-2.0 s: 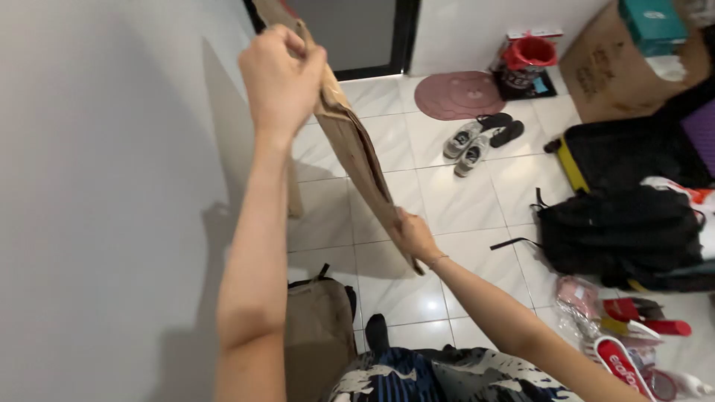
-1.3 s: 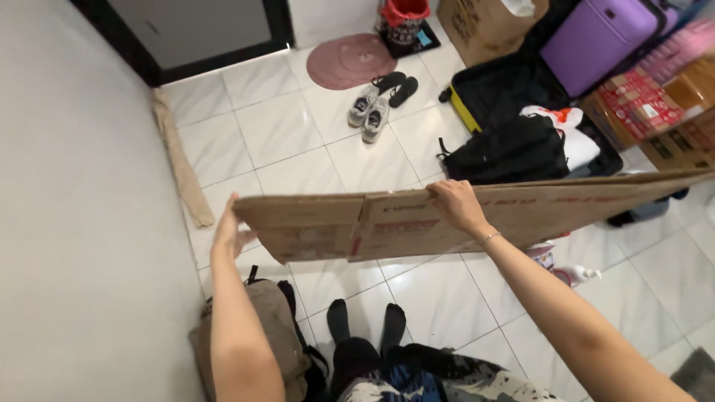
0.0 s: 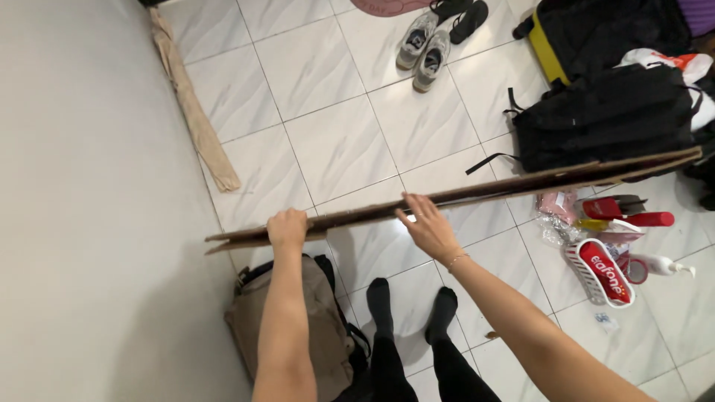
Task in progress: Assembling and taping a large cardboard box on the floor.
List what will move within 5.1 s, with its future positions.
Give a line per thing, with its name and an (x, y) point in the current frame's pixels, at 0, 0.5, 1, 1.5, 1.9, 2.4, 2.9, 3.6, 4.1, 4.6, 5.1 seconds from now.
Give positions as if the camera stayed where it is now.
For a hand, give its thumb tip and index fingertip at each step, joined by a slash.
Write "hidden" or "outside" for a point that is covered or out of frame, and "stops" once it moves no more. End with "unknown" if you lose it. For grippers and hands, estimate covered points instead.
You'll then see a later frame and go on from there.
long cardboard box: (447, 201) (433, 201) (416, 194) (443, 159) (452, 166) (489, 175) (521, 184) (511, 177) (496, 186) (486, 176) (521, 178)
left hand: (300, 220)/(298, 224) (284, 171)/(282, 173) (241, 160)/(237, 163) (267, 148)/(263, 153) (323, 176)/(315, 179) (394, 248)/(398, 212) (449, 231)/(441, 217) (411, 298)/(389, 276) (412, 266)/(396, 263) (419, 247)/(409, 239) (474, 281)/(472, 249)
right hand: (412, 222)/(399, 208) (428, 256)/(416, 248) (492, 330)/(467, 306) (522, 253)/(506, 248) (502, 271)/(494, 265) (501, 253)/(510, 237) (567, 267)/(565, 240) (524, 350)/(534, 338) (503, 266)/(502, 265) (487, 241)/(492, 242) (532, 261)/(546, 235)

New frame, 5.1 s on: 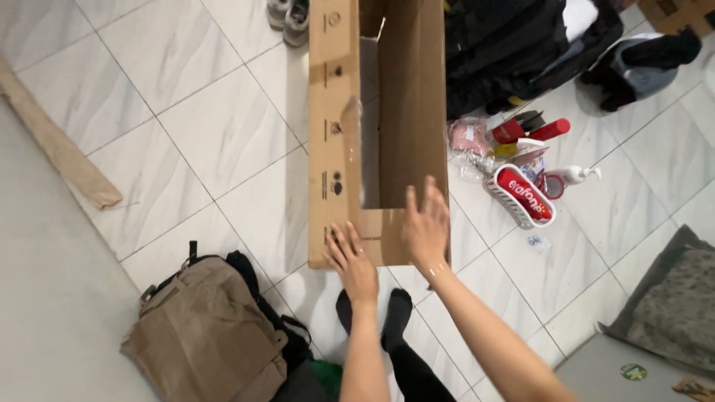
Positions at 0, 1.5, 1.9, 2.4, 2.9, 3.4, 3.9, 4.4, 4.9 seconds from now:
long cardboard box: (378, 134) (360, 47) (352, 34) (356, 50) (349, 86) (348, 85) (356, 60) (368, 62) (365, 78)
left hand: (359, 256)/(346, 224) (298, 72)/(295, 85) (292, 67)/(288, 84) (296, 64)/(283, 69) (357, 223)/(340, 243) (361, 223)/(344, 237) (368, 184)/(330, 189) (400, 183)/(365, 179) (389, 169)/(362, 152)
right hand: (410, 220)/(415, 189) outside outside (373, 8)/outside outside outside outside (363, 2)/outside (366, 89)/(361, 59)

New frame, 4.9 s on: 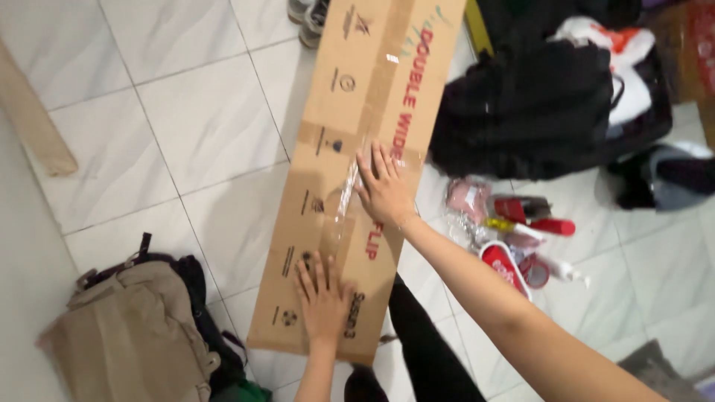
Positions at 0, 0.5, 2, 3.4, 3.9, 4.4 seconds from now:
long cardboard box: (357, 173) (354, 223) (369, 301) hidden hidden hidden
brown packing tape roll: hidden hidden hidden hidden (524, 275) (527, 290)
red tape roll: (534, 271) (534, 271) (534, 271) (534, 271) (535, 296) (544, 310)
left hand: (351, 284)/(328, 257) (357, 297)/(334, 271) (361, 332)/(331, 299) unknown
right hand: (356, 184)/(360, 150) (363, 197)/(363, 172) (376, 283)/(390, 260) (532, 286)/(537, 286) (520, 275)/(525, 275) (519, 291)/(527, 292)

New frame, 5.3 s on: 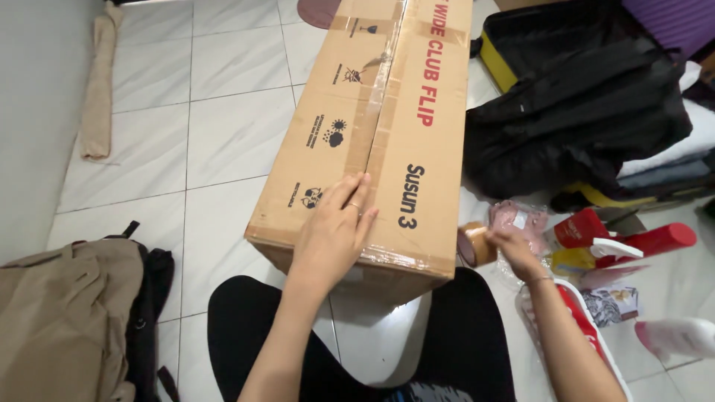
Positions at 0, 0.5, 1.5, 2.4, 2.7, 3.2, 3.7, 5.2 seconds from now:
brown packing tape roll: (477, 243) (505, 192) (374, 177) (370, 181) (353, 211) (357, 225) (351, 207) (320, 167)
left hand: (374, 209)/(363, 179) (377, 210)/(363, 180) (354, 226)/(340, 179) (367, 224)/(354, 182) (330, 214)/(346, 190) (328, 205)/(349, 201) (333, 208)/(345, 174) (284, 117)/(280, 101)
right hand: (487, 232)/(481, 235) (568, 167)/(534, 184) (404, 152)/(384, 158) (381, 173)/(387, 150) (338, 220)/(368, 164) (383, 229)/(369, 220) (390, 174)/(366, 161) (361, 224)/(349, 167)

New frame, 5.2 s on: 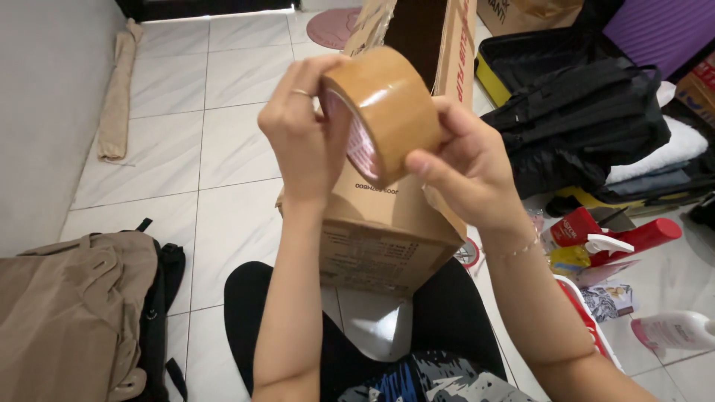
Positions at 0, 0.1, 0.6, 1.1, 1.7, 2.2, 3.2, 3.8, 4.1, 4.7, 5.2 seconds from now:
brown packing tape roll: (380, 115) (371, 105) (407, 75) (404, 21) (422, 21) (398, 58) (478, 28) (474, 50) (481, 38) (486, 35) (478, 33)
left hand: (348, 78)/(349, 63) (339, 76)/(341, 73) (375, 53)/(378, 22) (370, 5)/outside (390, 8)/outside (387, 59)/(383, 48) (476, 22)/(469, 29) outside/(458, 22) outside/(465, 7) outside outside
right hand: (418, 152)/(405, 112) (407, 165)/(400, 111) (467, 46)/(429, 51) (433, 17)/(415, 36) (423, 22)/(413, 39) (432, 81)/(427, 59) (482, 56)/(497, 30) (486, 55)/(484, 72) (502, 51)/(480, 54) (504, 53)/(469, 30) (504, 59)/(472, 33)

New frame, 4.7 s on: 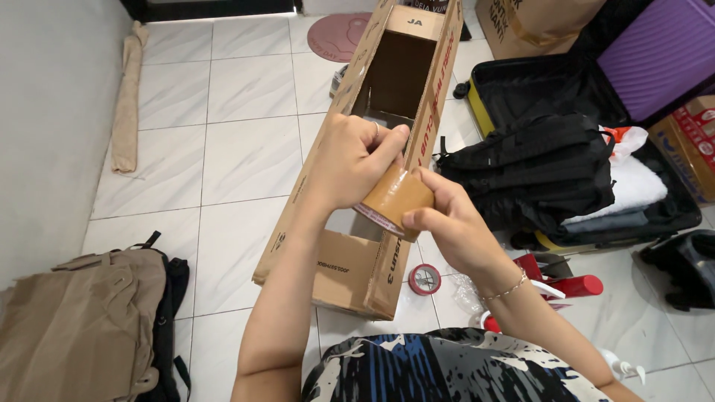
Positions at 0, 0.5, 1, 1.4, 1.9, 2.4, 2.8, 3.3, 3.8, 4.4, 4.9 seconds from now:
long cardboard box: (365, 162) (365, 162) (365, 162) (365, 162) (365, 162) (365, 162) (365, 162) (365, 162) (365, 162) (365, 162) (371, 143)
brown packing tape roll: (394, 202) (390, 197) (398, 182) (401, 180) (401, 173) (417, 150) (420, 156) (411, 174) (417, 190) (448, 181) (407, 129)
left hand: (404, 128)/(396, 162) (397, 116)/(393, 155) (412, 191)/(385, 129) (415, 223)/(408, 144) (414, 220)/(414, 147) (399, 183)/(398, 173) (386, 170)/(385, 161) (389, 171)/(390, 165) (410, 172)/(411, 166) (436, 94)/(436, 89) (374, 111)/(374, 108)
right hand: (409, 218)/(389, 182) (411, 219)/(392, 185) (409, 201)/(397, 163) (415, 205)/(403, 158) (420, 195)/(412, 166) (413, 190)/(422, 161) (400, 193)/(415, 158) (397, 189)/(410, 161) (405, 216)/(421, 172) (453, 207)/(447, 188) (387, 147)/(400, 138)

